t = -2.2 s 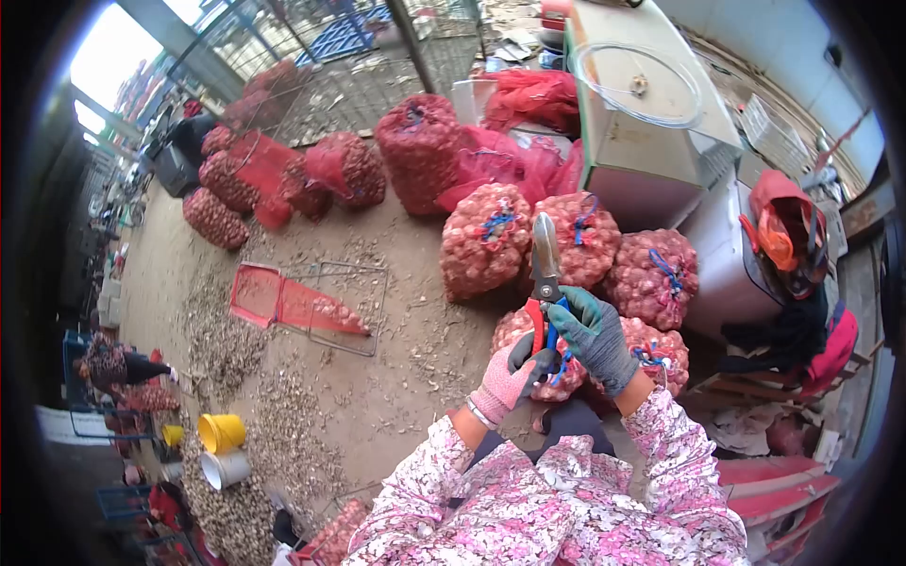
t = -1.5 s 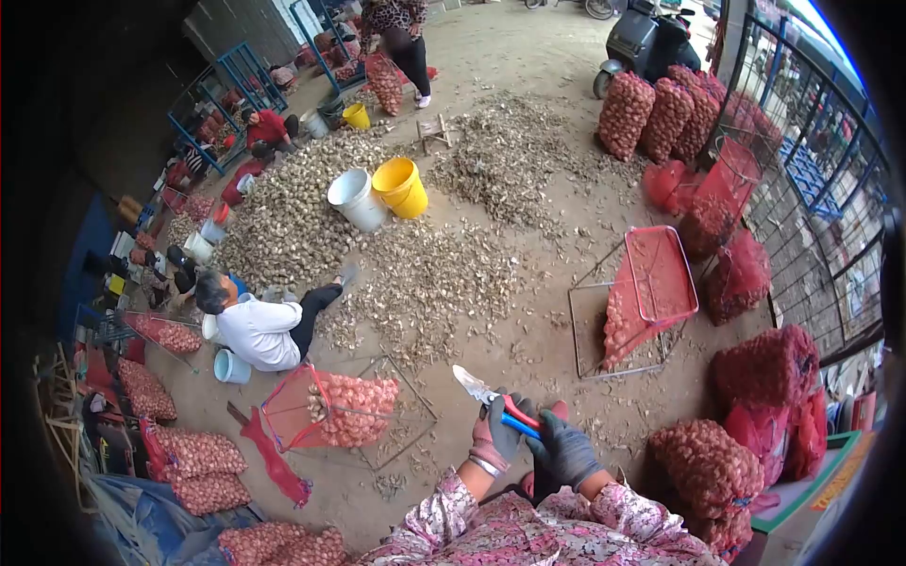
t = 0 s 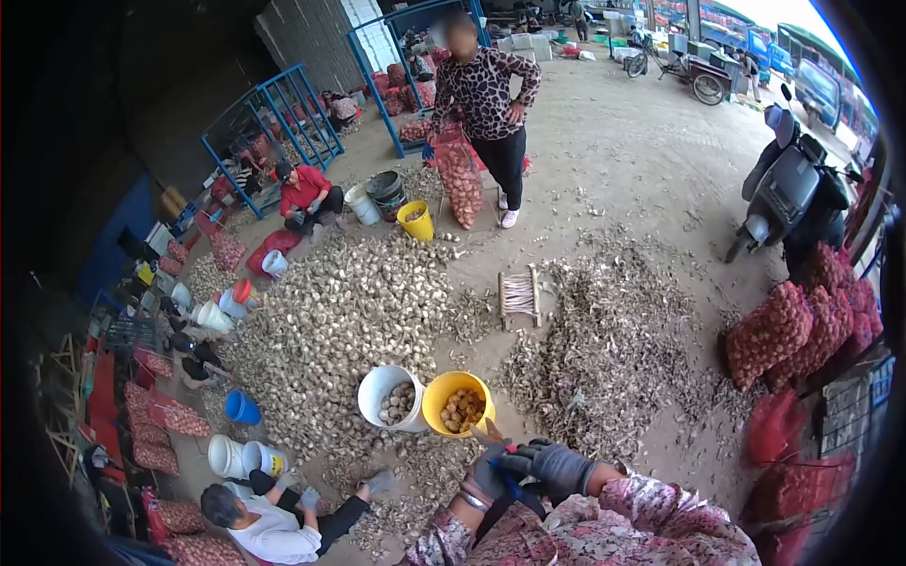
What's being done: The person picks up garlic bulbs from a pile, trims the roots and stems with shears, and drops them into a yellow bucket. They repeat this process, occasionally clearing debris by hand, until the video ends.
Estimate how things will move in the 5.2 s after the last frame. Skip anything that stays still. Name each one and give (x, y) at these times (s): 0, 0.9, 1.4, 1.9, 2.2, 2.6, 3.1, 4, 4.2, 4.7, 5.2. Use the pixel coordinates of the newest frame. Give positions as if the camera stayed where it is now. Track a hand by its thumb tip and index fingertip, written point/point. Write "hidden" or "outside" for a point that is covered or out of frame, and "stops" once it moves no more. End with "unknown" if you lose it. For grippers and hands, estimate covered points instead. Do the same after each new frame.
shears with red and blue handles: (507, 453) (462, 185) (458, 155) (479, 123) (480, 118) (478, 113) (477, 117) (474, 116) (470, 120) stops
left hand: (502, 449)/(517, 451) (466, 192)/(470, 187) (460, 159)/(456, 150) (468, 130)/(467, 133) (467, 118)/(468, 123) (467, 109)/(468, 115) (465, 113)/(466, 117) (485, 242)/(486, 252) (499, 256)/(502, 267) stops
right hand: (527, 482)/(504, 455) (482, 189)/(484, 186) (473, 161)/(474, 164) (492, 119)/(493, 123) (493, 117)/(494, 120) (491, 116)/(492, 119) (490, 118)/(491, 122) (487, 119)/(487, 124) (482, 123)/(482, 127) stops

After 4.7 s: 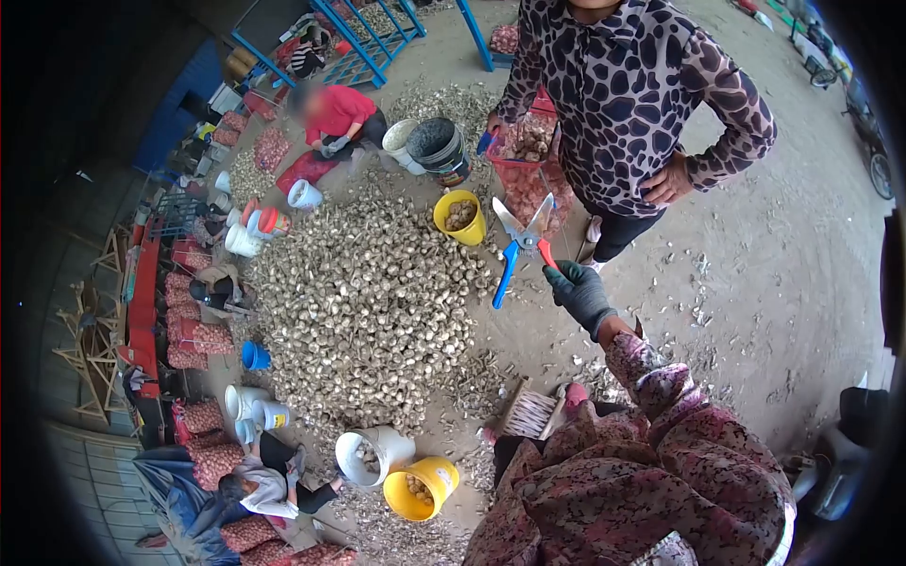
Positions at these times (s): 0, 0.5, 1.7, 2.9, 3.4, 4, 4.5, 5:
shears with red and blue handles: (527, 241) (534, 243) (443, 328) (308, 384) (380, 382) (422, 359) (415, 341) (437, 375)
left hand: (479, 468)/(482, 469) (479, 472)/(481, 473) (421, 439)/(426, 422) (370, 452)/(366, 438) (408, 467)/(409, 462) (410, 389)/(411, 388) (392, 351)/(386, 356) (430, 385)/(421, 382)
right hand: (547, 272)/(545, 274) (556, 278)/(554, 277) (473, 349)/(465, 351) (307, 396)/(311, 397) (379, 393)/(389, 380) (422, 369)/(427, 361) (418, 352)/(420, 344) (448, 377)/(438, 362)

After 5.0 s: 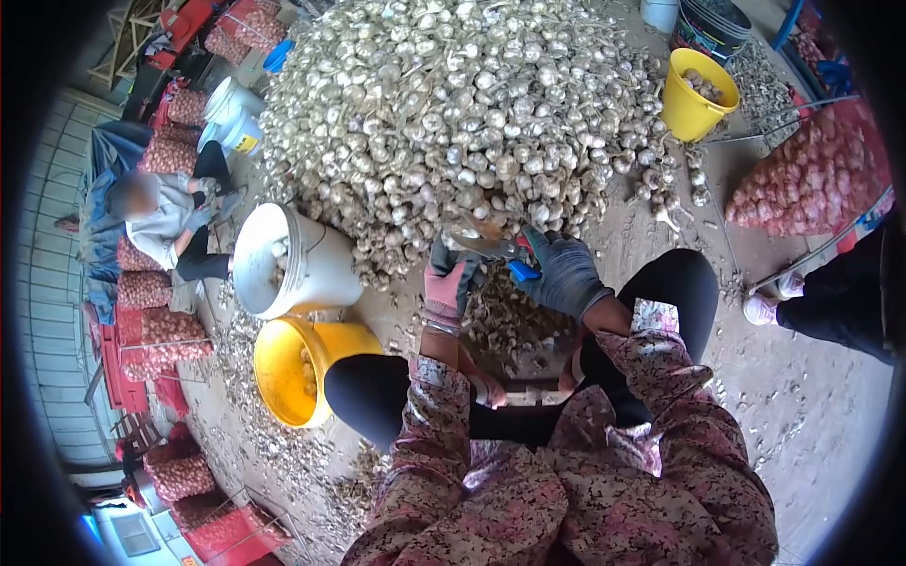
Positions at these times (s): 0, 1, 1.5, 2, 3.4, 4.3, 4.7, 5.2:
shears with red and blue handles: (505, 249) (522, 324) (527, 331) (594, 270) (576, 273) (551, 291) (553, 296) (552, 311)
garlic bulb: (457, 238) (486, 308) (488, 316) (544, 253) (528, 255) (504, 279) (519, 292) (487, 271)
left hand: (470, 254)/(456, 231) (505, 320)/(480, 297) (507, 327)/(485, 307) (558, 270)/(543, 240) (542, 273)/(527, 238) (516, 292)/(506, 265) (527, 306)/(522, 282) (466, 270)/(490, 260)
right hand: (522, 273)/(531, 226) (530, 337)/(533, 324) (539, 341)/(542, 330) (605, 292)/(616, 280) (583, 295)/(599, 263) (561, 306)/(572, 273) (563, 311)/(573, 298) (546, 329)/(557, 312)

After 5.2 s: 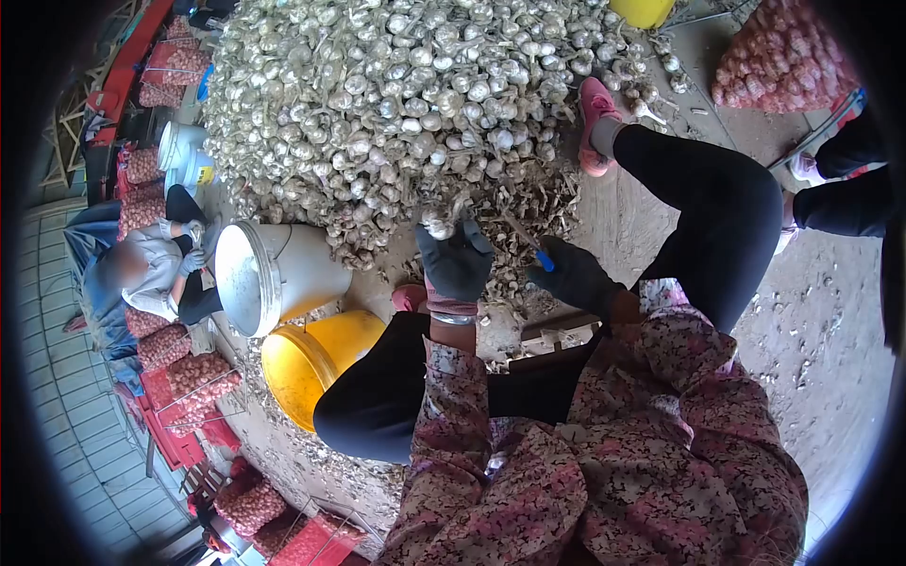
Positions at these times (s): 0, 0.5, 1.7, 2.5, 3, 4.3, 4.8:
shears with red and blue handles: (532, 246) (530, 252) (529, 261) (517, 219) (487, 218) (523, 244) (512, 276)
garlic bulb: (440, 222) (470, 232) (296, 335) hidden hidden hidden hidden
garlic bulb: hidden hidden hidden hidden (409, 206) (472, 269) (421, 265)
left hand: (417, 229)/(440, 209) (478, 255)/(471, 230) (305, 336)/(295, 330) (419, 172)/(417, 172) (422, 215)/(426, 212) (484, 288)/(475, 256) (396, 274)/(419, 251)
right hand: (531, 270)/(540, 247) (531, 278)/(537, 256) (538, 265)/(557, 258) (510, 244)/(527, 249) (488, 241)/(499, 212) (524, 267)/(538, 263) (514, 302)/(522, 277)

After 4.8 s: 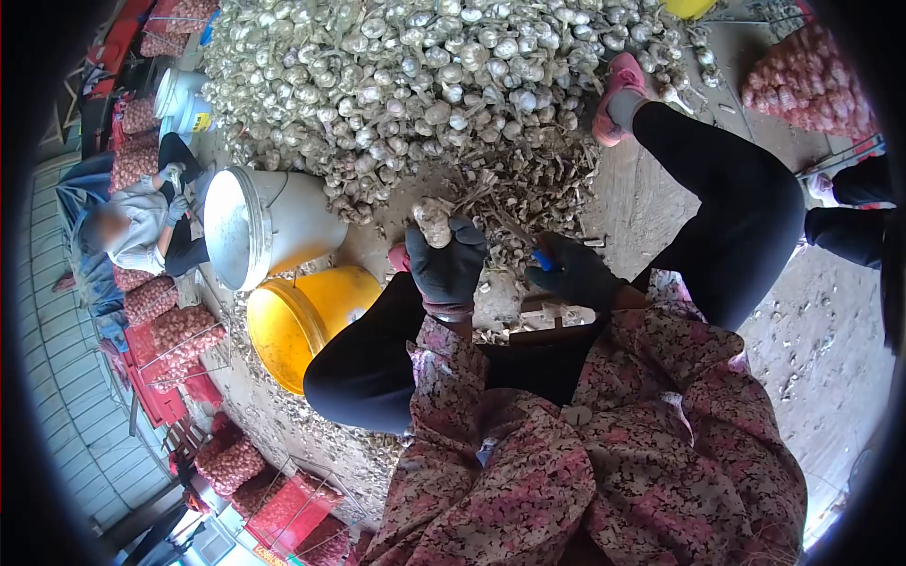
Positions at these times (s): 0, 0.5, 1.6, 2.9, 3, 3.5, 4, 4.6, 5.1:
shears with red and blue handles: (529, 245) (549, 206) (541, 199) (525, 210) (529, 214) (540, 209) (504, 234) (552, 226) (521, 238)
garlic bulb: hidden hidden hidden (474, 188) (477, 194) (438, 214) (460, 227) (496, 243) (478, 237)
left hand: (405, 230)/(433, 207) (423, 231)/(451, 216) (398, 199)/(390, 186) (455, 186)/(488, 175) (456, 191)/(485, 181) (439, 221)/(448, 211) (482, 238)/(445, 212) (511, 257)/(483, 226) (499, 254)/(469, 219)
right hand: (530, 273)/(540, 246) (535, 242)/(542, 251) (525, 212)/(529, 226) (523, 244)/(533, 218) (528, 244)/(540, 221) (536, 234)/(546, 224) (521, 260)/(519, 204) (554, 240)/(563, 235) (538, 251)/(538, 215)

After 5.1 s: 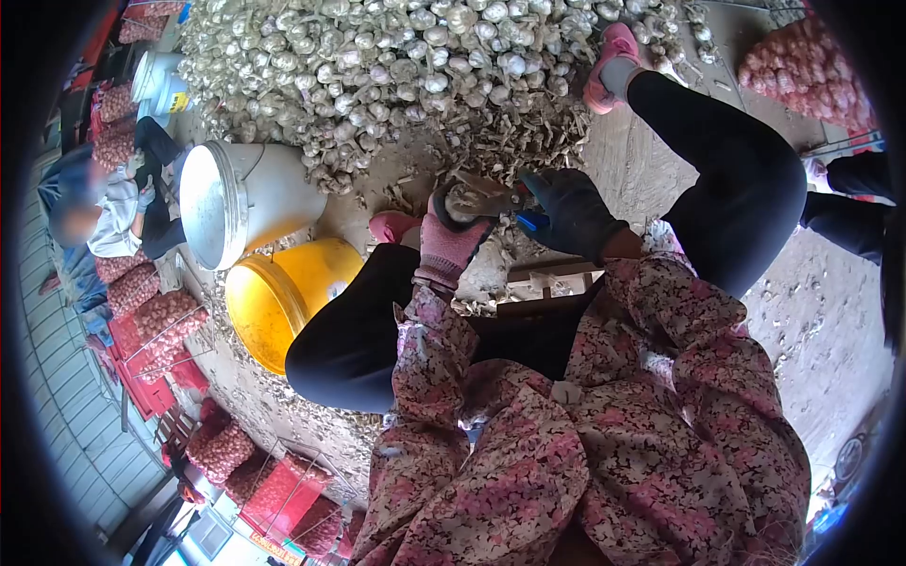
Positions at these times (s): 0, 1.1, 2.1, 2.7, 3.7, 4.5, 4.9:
shears with red and blue handles: (511, 202) (530, 167) (524, 151) (518, 191) (557, 172) (522, 207) (524, 220)
garlic bulb: hidden hidden (482, 127) (470, 164) (429, 194) (471, 198) (479, 213)
left hand: (487, 220)/(454, 183) (393, 132)/(392, 129) (466, 131)/(472, 134) (447, 164)/(468, 158) (415, 197)/(434, 182) (490, 209)/(465, 182) (503, 224)/(475, 203)
right hand: (529, 217)/(529, 179) (517, 183)/(529, 200) (524, 176)/(538, 167) (513, 216)/(521, 199) (538, 192)/(547, 203) (537, 230)/(539, 180) (539, 233)/(541, 210)

